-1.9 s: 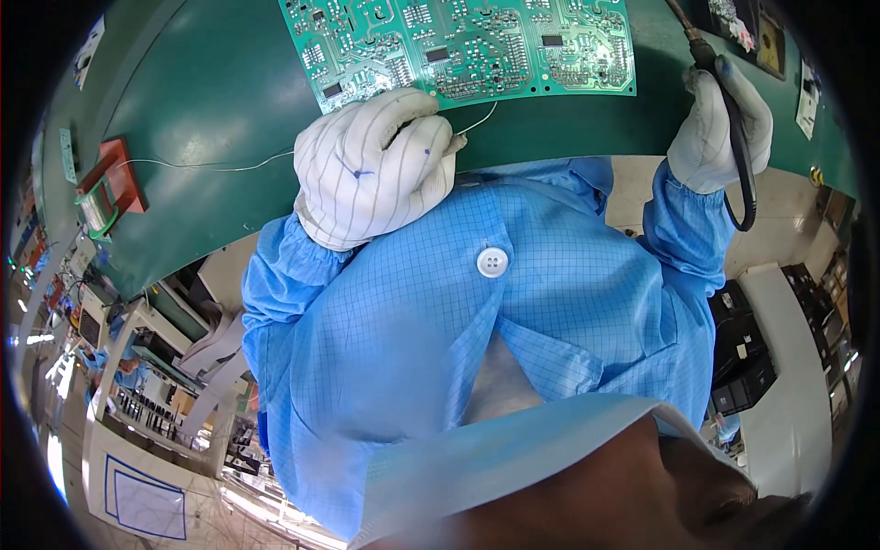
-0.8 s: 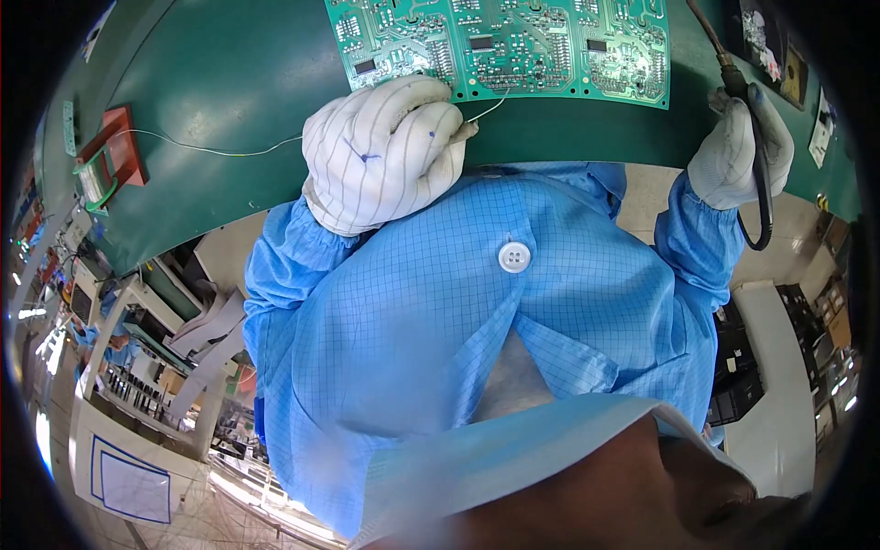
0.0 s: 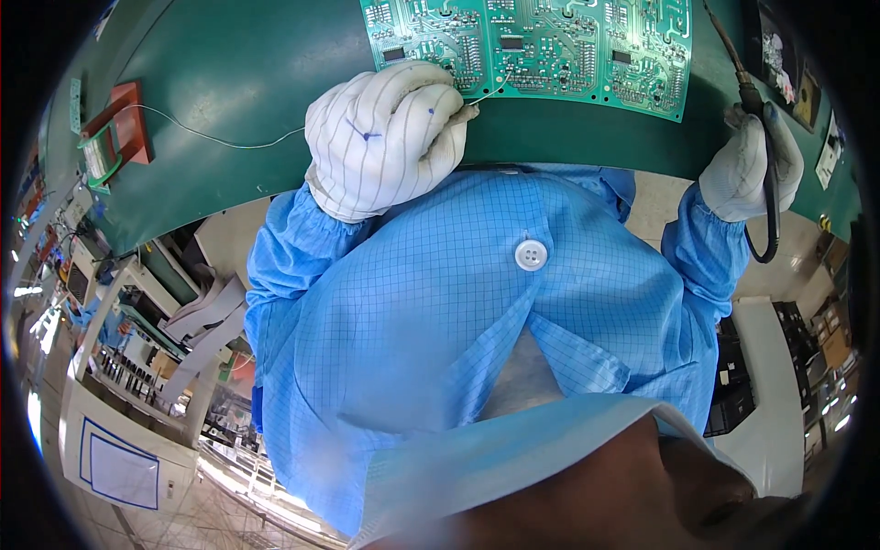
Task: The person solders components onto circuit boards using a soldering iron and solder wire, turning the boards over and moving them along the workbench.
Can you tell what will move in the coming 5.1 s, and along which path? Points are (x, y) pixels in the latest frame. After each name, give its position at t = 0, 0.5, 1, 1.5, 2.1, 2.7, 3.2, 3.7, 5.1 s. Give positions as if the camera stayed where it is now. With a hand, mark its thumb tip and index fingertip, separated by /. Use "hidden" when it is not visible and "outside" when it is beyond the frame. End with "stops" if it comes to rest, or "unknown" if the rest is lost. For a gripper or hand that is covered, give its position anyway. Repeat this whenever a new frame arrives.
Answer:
green and white circuit board panel: (539, 39) (539, 39) (539, 39) (539, 39) (539, 39) (539, 39) (539, 39) (539, 39) (577, 23)
black soldering iron: (753, 107) (696, 157) (679, 143) (678, 107) (750, 139) (768, 122) (745, 102) (739, 99) (758, 116)
thin silver solder wire: (259, 146) (278, 134) (278, 140) (277, 139) (276, 138) (275, 141) (274, 140) (256, 140) (204, 156)
left hand: (451, 108)/(452, 97) (477, 121)/(475, 113) (486, 121)/(479, 115) (487, 123)/(480, 116) (487, 123)/(477, 116) (482, 127)/(477, 115) (483, 118)/(479, 107) (455, 93)/(451, 89) (399, 21)/(370, 9)
right hand: (755, 120)/(766, 111) (700, 175)/(710, 147) (673, 172)/(677, 132) (699, 152)/(685, 107) (741, 163)/(750, 138) (772, 141)/(784, 131) (746, 117)/(761, 104) (741, 114)/(755, 102) (728, 91)/(756, 90)

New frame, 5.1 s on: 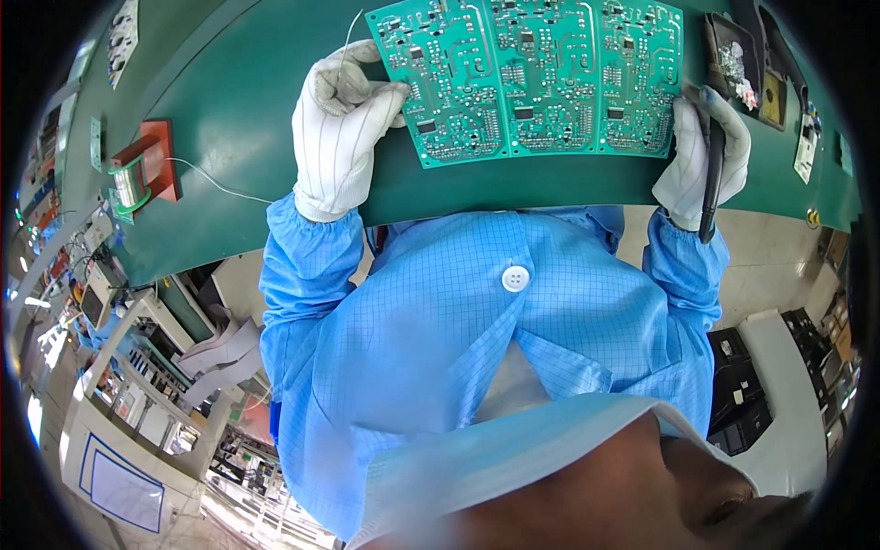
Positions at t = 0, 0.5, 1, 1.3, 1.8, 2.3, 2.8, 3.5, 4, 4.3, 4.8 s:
green and white circuit board panel: (542, 74) (550, 72) (566, 80) (575, 88) (587, 96) stops
black soldering iron: (711, 121) (714, 127) (723, 134) (743, 134) (700, 127) (651, 91) (667, 99) (668, 100) (652, 82) (664, 90) (766, 149)
thin silver solder wire: (242, 195) (237, 198) (250, 196) (281, 187) (284, 189) (289, 169) (280, 180) (221, 193) (276, 196) (279, 196) (274, 219)
left hand: (397, 88)/(374, 77) (399, 93)/(371, 84) (418, 100)/(387, 84) (444, 99)/(421, 75) (449, 95)/(430, 77) (476, 79)/(466, 68) (496, 90)/(475, 79) (479, 78)/(464, 72) (455, 88)/(442, 82) (458, 93)/(442, 82) (429, 119)/(416, 110)
right hand: (680, 107)/(705, 97) (687, 106)/(709, 97) (696, 112)/(717, 103) (726, 127)/(744, 117) (699, 136)/(709, 123) (668, 111)/(655, 76) (646, 113)/(645, 89) (640, 114)/(634, 86) (649, 113)/(641, 77) (664, 119)/(655, 83) (767, 164)/(775, 159)

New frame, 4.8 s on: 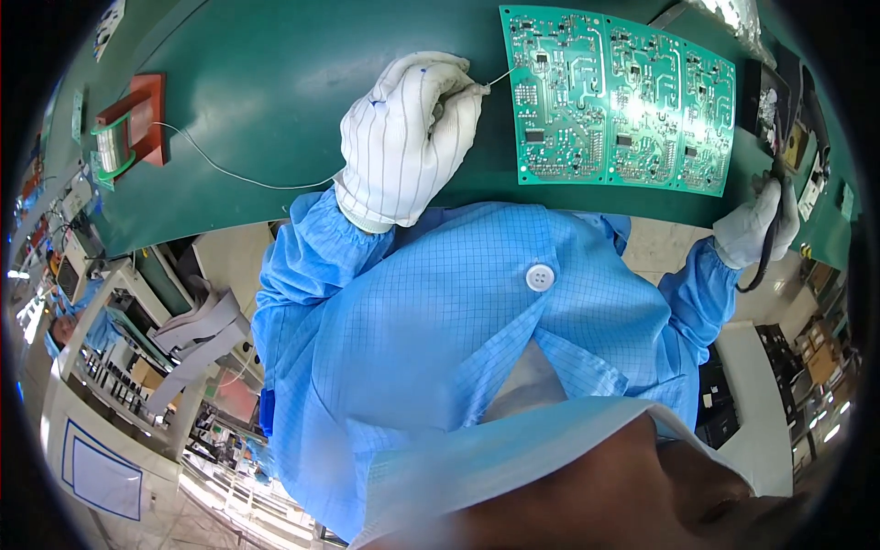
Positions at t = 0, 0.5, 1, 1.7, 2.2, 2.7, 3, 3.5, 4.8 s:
green and white circuit board panel: (641, 102) (639, 67) (643, 58) (641, 61) (639, 56) (642, 79) stops
black soldering iron: (778, 179) (751, 149) (750, 149) (748, 149) (747, 155) (605, 219) (596, 211) (592, 211) (764, 175)
thin silver solder wire: (282, 187) (247, 192) (241, 201) (244, 201) (255, 201) (275, 197) (274, 199) (274, 200) (301, 193)
left hand: (469, 94)/(459, 83) (473, 104)/(473, 93) (461, 87)/(454, 70) (464, 79)/(457, 71) (485, 104)/(481, 91) (492, 112)/(487, 100) (493, 113)/(490, 104) (492, 114)/(490, 104) (492, 151)/(493, 143)
right hand: (778, 193)/(785, 189) (746, 163)/(755, 158) (747, 160)/(756, 157) (745, 159)/(754, 154) (727, 162)/(752, 161) (591, 198)/(609, 201) (583, 192)/(596, 195) (581, 192)/(592, 198) (755, 175)/(767, 177)

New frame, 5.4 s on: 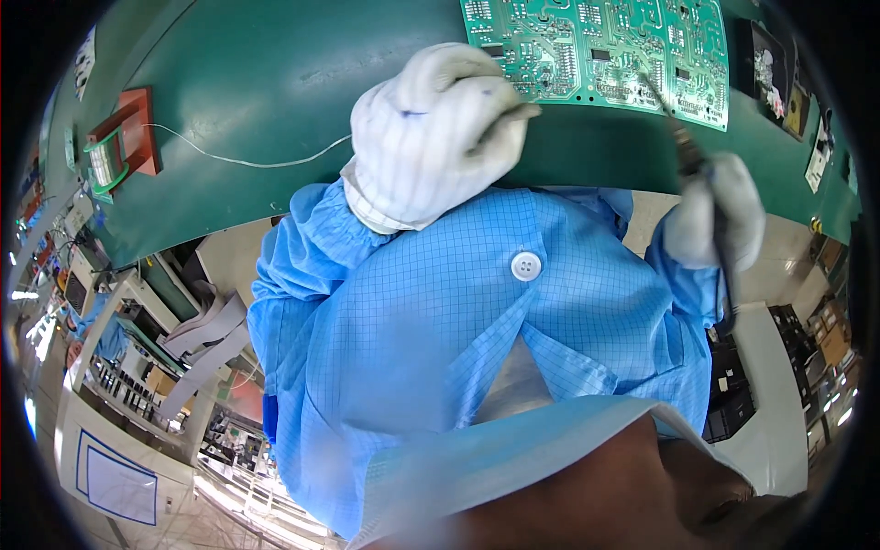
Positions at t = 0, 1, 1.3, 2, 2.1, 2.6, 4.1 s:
green and white circuit board panel: (619, 41) (619, 41) (619, 41) (613, 34) (603, 34) (604, 44) (610, 48)
black soldering iron: (698, 170) (634, 185) (665, 183) (748, 130) (747, 127) (752, 130) (756, 133)
thin silver solder wire: (280, 164) (295, 150) (288, 157) (248, 159) (243, 159) (227, 169) (225, 176)
left hand: (503, 104)/(499, 98) (514, 100)/(513, 95) (500, 102)/(500, 95) (468, 32)/(437, 21) (460, 48)/(424, 38) (428, 70)/(371, 67) (427, 70)/(385, 72)
right hand: (690, 174)/(714, 166) (616, 183)/(642, 180) (655, 177)/(678, 170) (732, 97)/(744, 91) (728, 102)/(743, 97) (724, 113)/(753, 113) (732, 118)/(755, 119)

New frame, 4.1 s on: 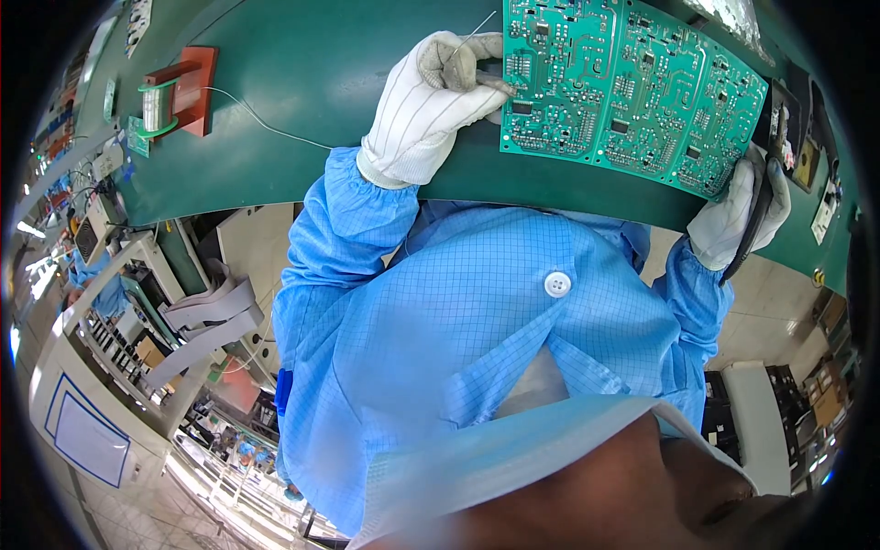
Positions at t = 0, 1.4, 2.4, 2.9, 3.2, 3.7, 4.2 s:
thin silver solder wire: (297, 139) (297, 140) (299, 142) (299, 142) (300, 142) (303, 141) (316, 140)

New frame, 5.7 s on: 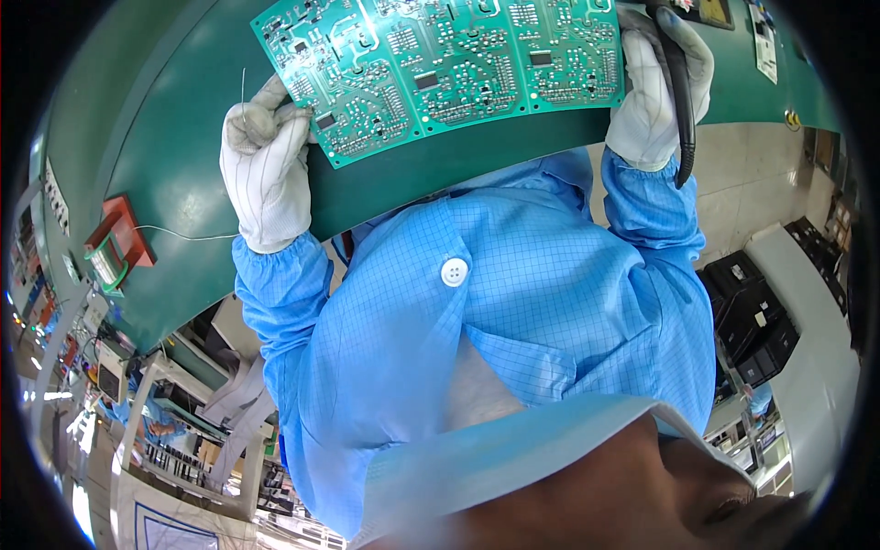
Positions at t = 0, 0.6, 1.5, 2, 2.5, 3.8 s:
green and white circuit board panel: (454, 52) (453, 47) (463, 49) (475, 42) (450, 63) (532, 17)
black soldering iron: (672, 55) (670, 51) (669, 89) (670, 76) (672, 53) hidden
thin silver solder wire: (212, 238) (210, 238) (209, 266) (211, 256) (198, 264) (222, 259)
left hand: (301, 115)/(267, 130) (299, 111)/(265, 126) (282, 111)/(256, 110) (318, 113)/(293, 77) (230, 113)/(244, 92) (258, 83)/(309, 73)
right hand: (658, 53)/(681, 30) (643, 48)/(669, 21) (612, 47)/(662, 12) (629, 49)/(664, 15) (629, 47)/(666, 15) (660, 57)/(642, 18)

